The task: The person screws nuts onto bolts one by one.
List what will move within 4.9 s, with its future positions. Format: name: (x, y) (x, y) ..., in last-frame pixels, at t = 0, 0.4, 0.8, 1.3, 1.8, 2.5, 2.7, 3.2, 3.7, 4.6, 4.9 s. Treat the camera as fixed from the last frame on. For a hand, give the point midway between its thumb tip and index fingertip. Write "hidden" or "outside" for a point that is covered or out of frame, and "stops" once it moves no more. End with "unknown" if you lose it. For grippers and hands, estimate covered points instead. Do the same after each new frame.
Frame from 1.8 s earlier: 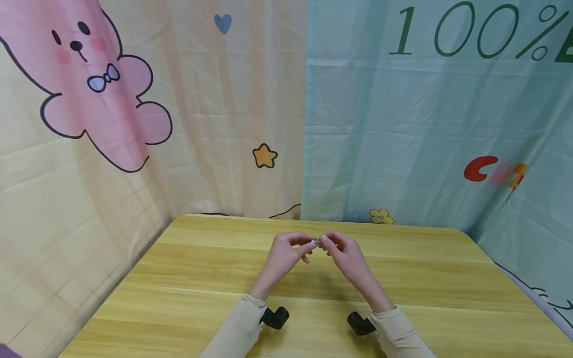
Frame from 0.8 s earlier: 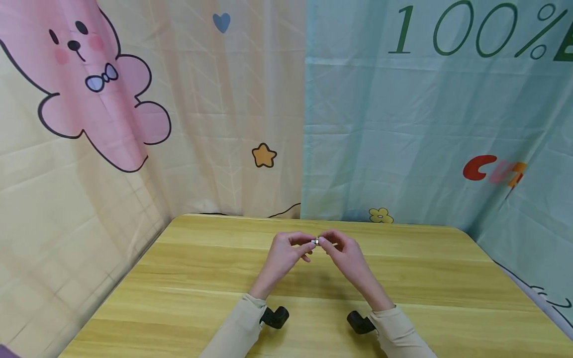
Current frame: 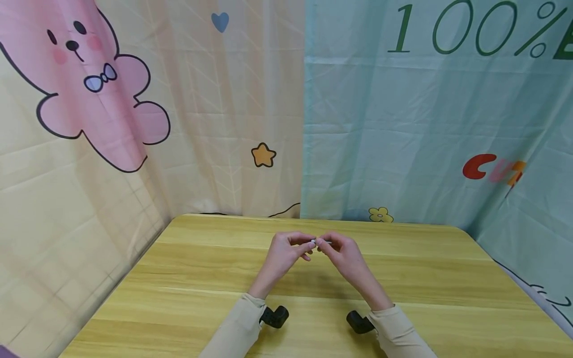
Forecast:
silver metal bolt: (320, 241) (320, 241) (320, 242) (318, 239) (321, 242) (320, 240) (320, 242) (319, 241) (314, 238) (312, 245) (309, 248)
silver hex nut: (316, 241) (314, 241) (314, 241) (316, 239) (314, 241) (313, 240) (313, 242) (314, 241) (309, 238) (305, 245) (302, 248)
left hand: (315, 243) (313, 242) (314, 243) (314, 242) (314, 244) (314, 242) (314, 242) (315, 244) (308, 240) (305, 246) (301, 250)

